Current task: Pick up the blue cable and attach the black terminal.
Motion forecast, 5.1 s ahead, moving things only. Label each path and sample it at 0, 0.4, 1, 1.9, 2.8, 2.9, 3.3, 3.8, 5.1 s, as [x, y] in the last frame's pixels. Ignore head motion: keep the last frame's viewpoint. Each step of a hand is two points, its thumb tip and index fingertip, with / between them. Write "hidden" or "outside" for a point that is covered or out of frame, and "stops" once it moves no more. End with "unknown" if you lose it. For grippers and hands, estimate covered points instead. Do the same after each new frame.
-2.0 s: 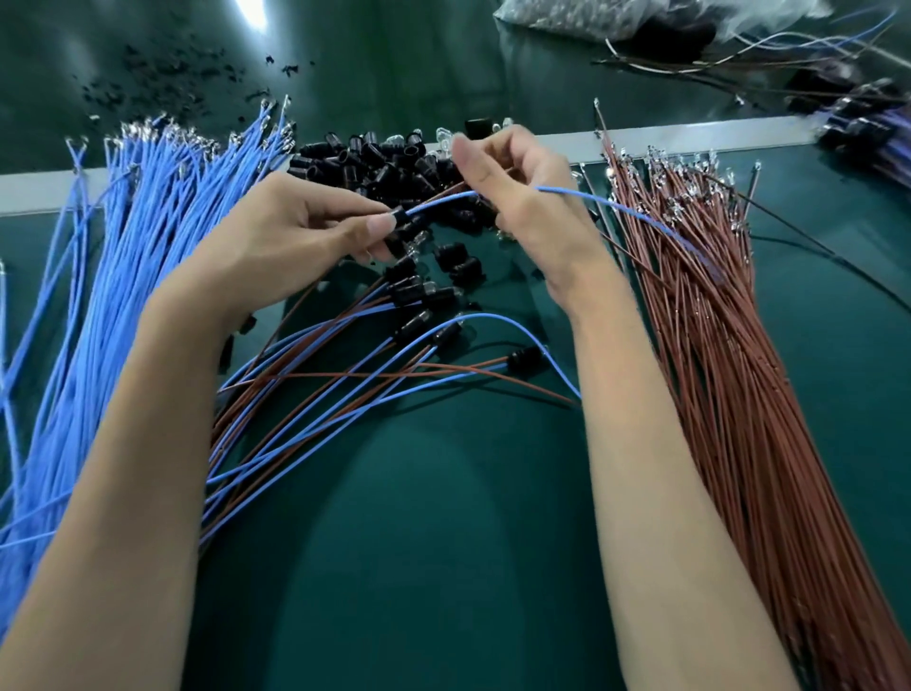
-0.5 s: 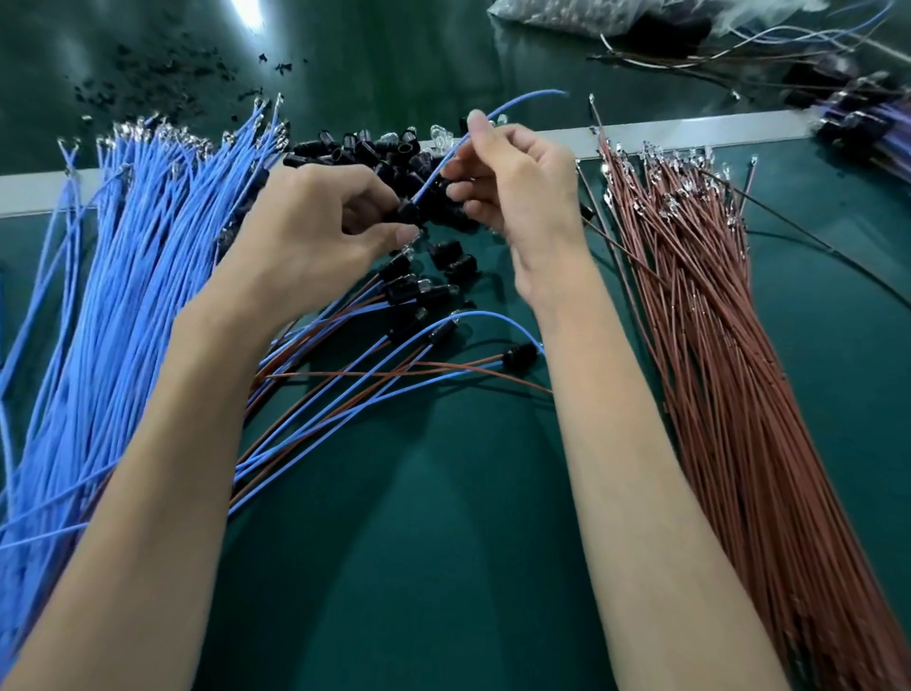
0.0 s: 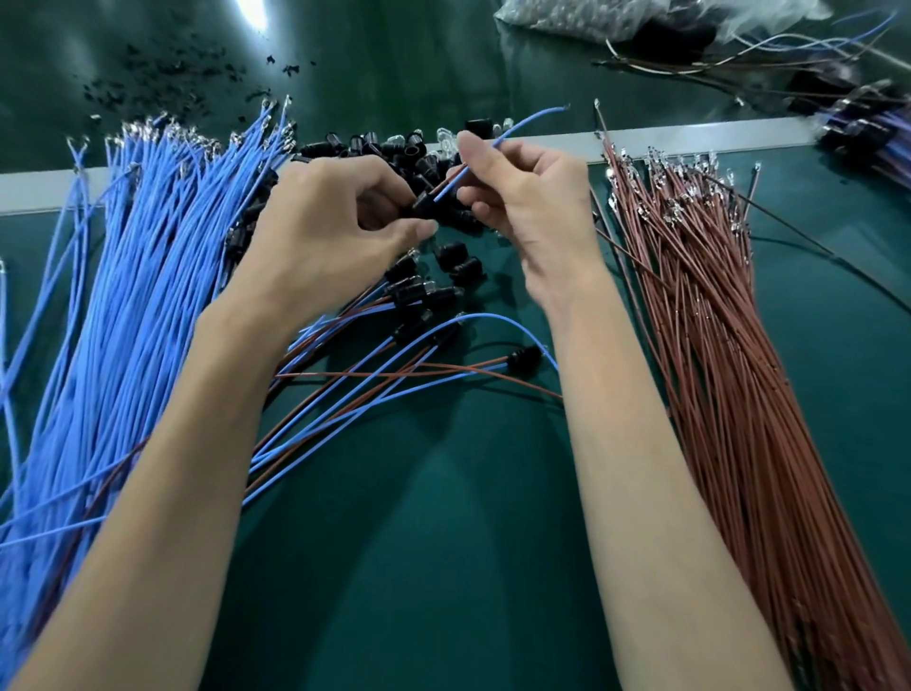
brown cable: [438, 185] [438, 176] [433, 166] [433, 174] hidden hidden hidden hidden hidden
black terminal sleeve: [424, 205] [421, 193] [412, 191] [411, 200] hidden hidden hidden hidden hidden
small clear plastic connector: hidden hidden hidden hidden hidden hidden [503, 223] [510, 191] [422, 196]
left hand: [436, 223]/[421, 209] [437, 207]/[419, 197] [428, 207]/[413, 198] [426, 212]/[413, 205] [442, 213]/[437, 213] [433, 211]/[429, 216] [432, 221]/[428, 233] [430, 218]/[431, 231] [425, 196]/[424, 211]
right hand: [454, 146]/[466, 168] [455, 150]/[467, 167] [509, 138]/[530, 150] [487, 149]/[516, 147] [433, 210]/[432, 206] [438, 205]/[435, 204] [492, 245]/[489, 212] [512, 199]/[495, 193] [430, 205]/[427, 202]

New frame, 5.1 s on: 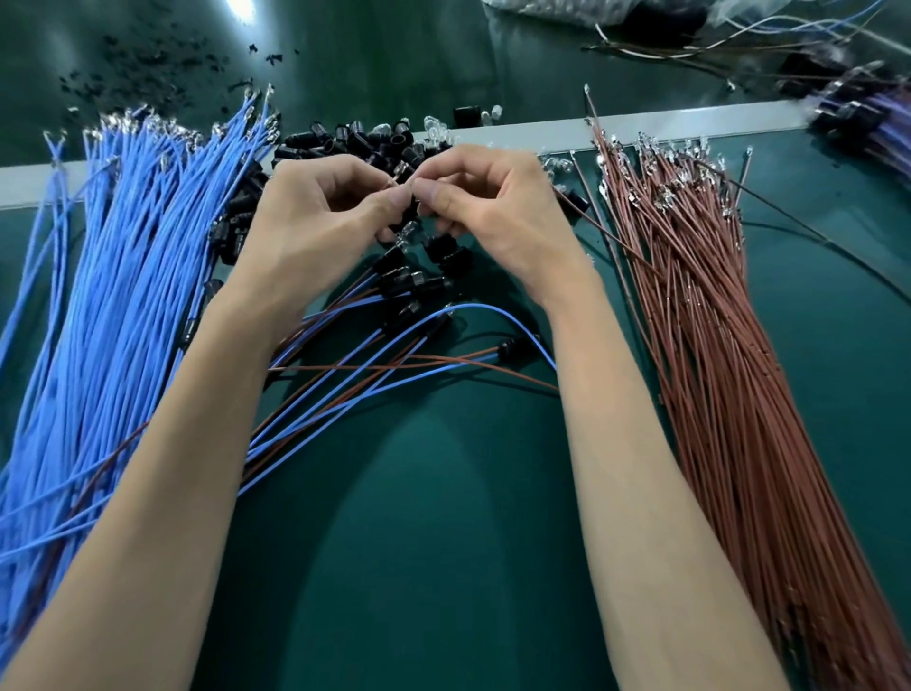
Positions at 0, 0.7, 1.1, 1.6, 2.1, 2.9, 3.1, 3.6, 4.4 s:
blue cable: hidden hidden hidden hidden hidden hidden hidden [378, 198] [337, 263]
small clear plastic connector: [408, 185] [401, 187] [404, 198] [403, 196] [400, 180] [399, 175] [400, 172] [403, 165] [409, 161]
left hand: [411, 185]/[410, 200] [412, 197]/[409, 209] [408, 198]/[407, 208] [416, 206]/[411, 214] [404, 180]/[404, 190] [402, 178]/[404, 188] [403, 166]/[401, 170] [393, 153]/[391, 160] [395, 156]/[399, 170]
right hand: [417, 194]/[413, 191] [410, 203]/[407, 184] [408, 215]/[403, 191] [413, 215]/[409, 196] [406, 195]/[395, 164] [414, 187]/[406, 169] [417, 186]/[404, 167] [413, 183]/[414, 152] [414, 178]/[412, 145]

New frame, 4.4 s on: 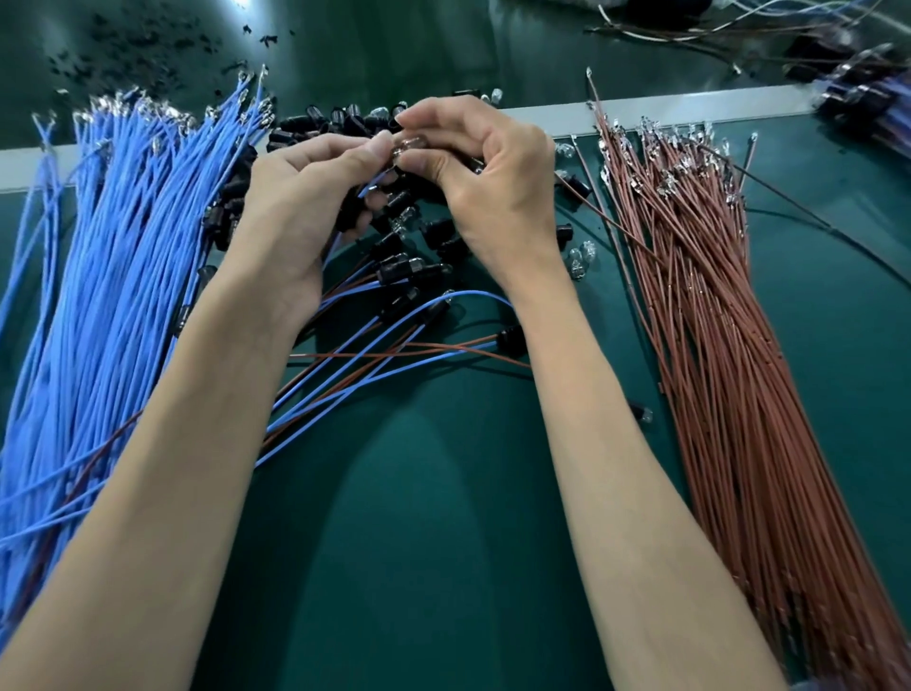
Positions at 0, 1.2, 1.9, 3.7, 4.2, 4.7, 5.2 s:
blue cable: [333, 249] [320, 268] [318, 268] hidden hidden [292, 312] [293, 314]
brown cable: hidden [356, 197] hidden hidden hidden [272, 330] [276, 312]
black terminal sleeve: [349, 211] [336, 228] [347, 224] hidden hidden [339, 241] [361, 206]
small clear plastic connector: [406, 144] [394, 155] [401, 158] hidden hidden [395, 170] [416, 148]
left hand: [391, 139]/[396, 153] [384, 158]/[390, 168] [390, 152]/[394, 172] unknown
right hand: [411, 162]/[409, 127] [398, 178]/[392, 135] [405, 175]/[404, 140] unknown

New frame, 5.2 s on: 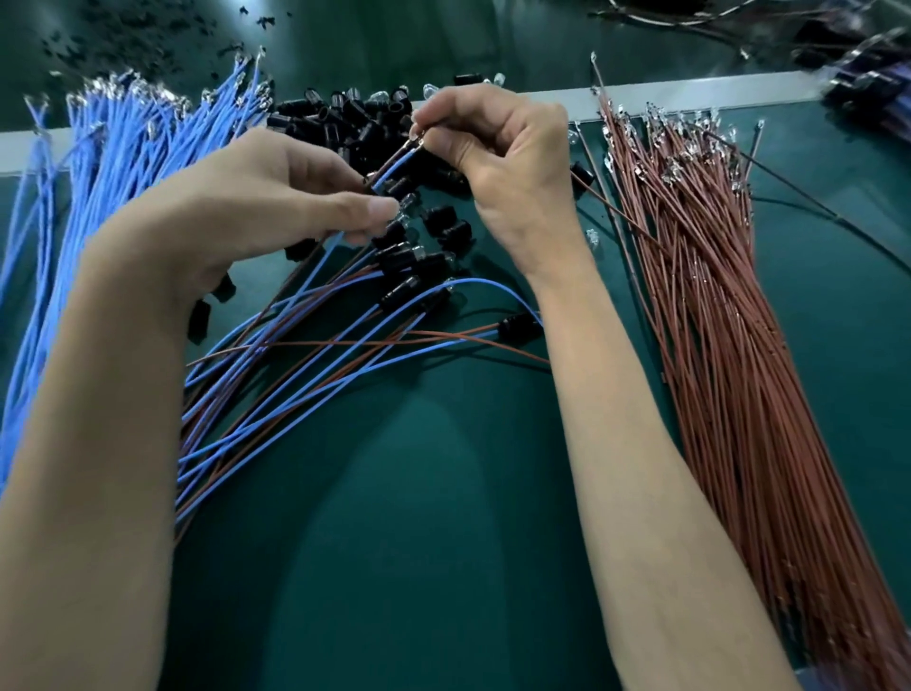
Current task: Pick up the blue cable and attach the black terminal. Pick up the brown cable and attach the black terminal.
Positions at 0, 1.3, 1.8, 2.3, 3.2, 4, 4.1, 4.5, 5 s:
blue cable: [293, 302] [246, 310] [226, 314] [202, 319] [255, 303] stops
brown cable: [276, 299] [248, 301] [240, 308] [226, 303] hidden hidden hidden [263, 291] [263, 291]
black terminal sleeve: [362, 191] hidden hidden hidden [416, 231] stops
brown cable: hidden hidden hidden hidden [632, 285] [438, 144] [368, 106] [416, 223] [459, 87]
black terminal sleeve: hidden hidden hidden hidden [376, 195] [403, 192] [407, 184] [275, 131] hidden
left hand: [411, 208]/[398, 219] [407, 181]/[403, 240] [390, 203]/[364, 261] [388, 221]/[381, 268] [391, 204]/[390, 162] [427, 174]/[425, 181] [423, 156]/[434, 164] [263, 84]/[288, 135] [335, 123]/[339, 157]
right hand: [430, 148]/[419, 123] [374, 220]/[366, 184] [389, 218]/[394, 204] [391, 234]/[395, 220] [571, 223]/[588, 216] [446, 147]/[455, 150] [421, 158]/[424, 153] [439, 253]/[453, 254] [527, 174]/[525, 193]

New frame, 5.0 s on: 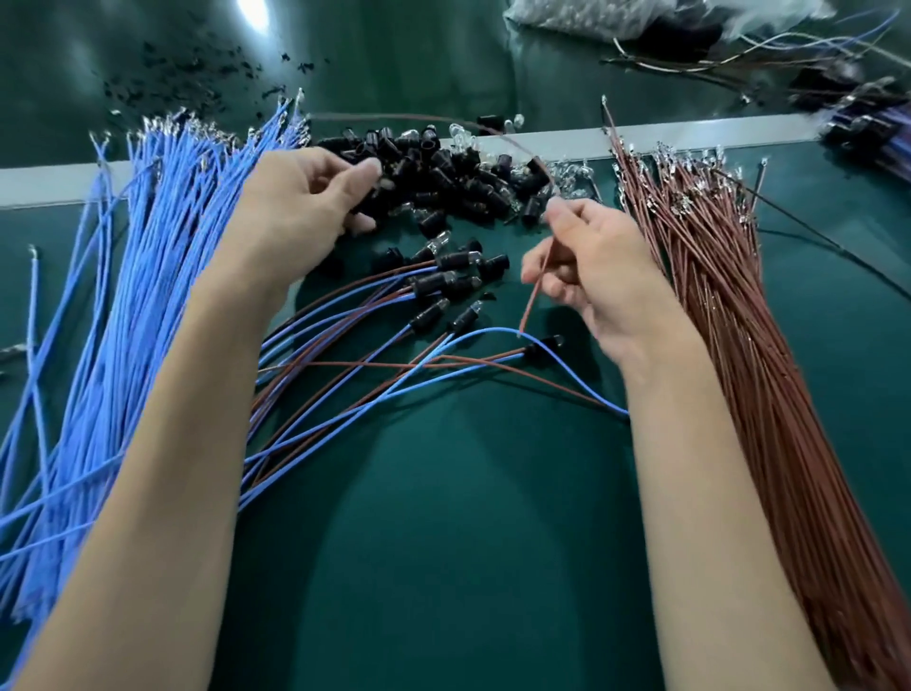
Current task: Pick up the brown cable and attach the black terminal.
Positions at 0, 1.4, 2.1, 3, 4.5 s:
brown cable: [487, 130] [567, 178] [565, 182] [488, 218] [524, 205]
left hand: [372, 160]/[375, 190] [468, 241]/[471, 216] [471, 236]/[477, 221] [449, 231]/[444, 220] [527, 203]/[512, 205]
right hand: [547, 207]/[547, 224] [474, 220]/[483, 214] [462, 228]/[470, 225] [531, 186]/[535, 199] [524, 188]/[533, 208]

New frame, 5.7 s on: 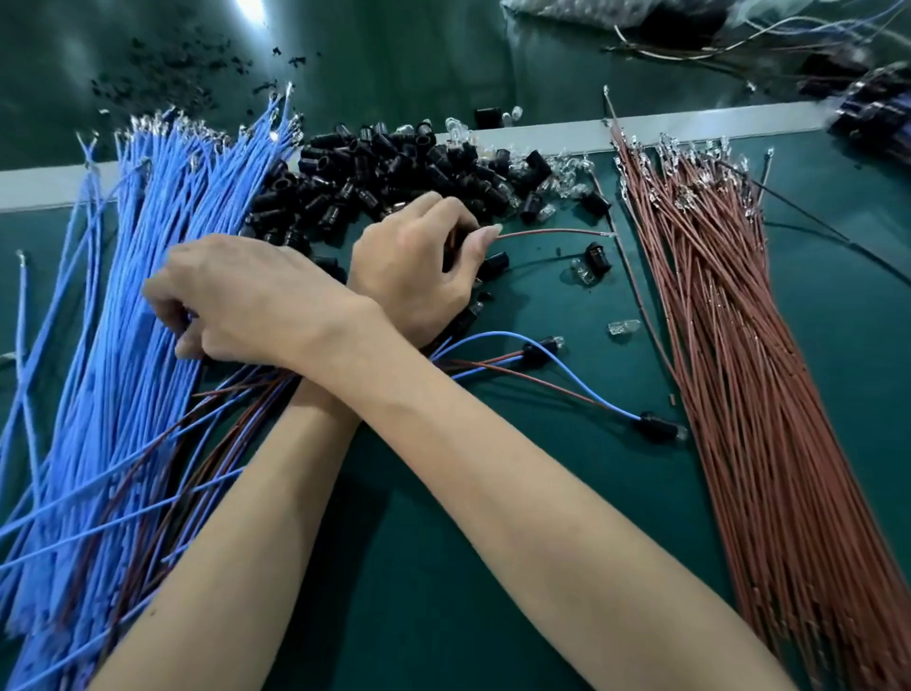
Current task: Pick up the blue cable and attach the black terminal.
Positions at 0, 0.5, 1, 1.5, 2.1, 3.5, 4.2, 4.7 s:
brown cable: [510, 234] [506, 238] [530, 206] [318, 299] [371, 319] [354, 336] stops
black terminal sleeve: hidden hidden hidden [336, 188] [451, 217] [428, 221] [424, 228] [434, 224]
blue cable: hidden hidden [342, 271] [519, 223] [612, 160] [619, 165] [629, 203] [633, 189]
left hand: [493, 212]/[471, 226] [495, 216]/[472, 226] [443, 234]/[451, 247] [341, 162]/[357, 201] [471, 225]/[459, 217] [454, 233]/[445, 210] [445, 242]/[446, 226] [452, 238]/[450, 219]

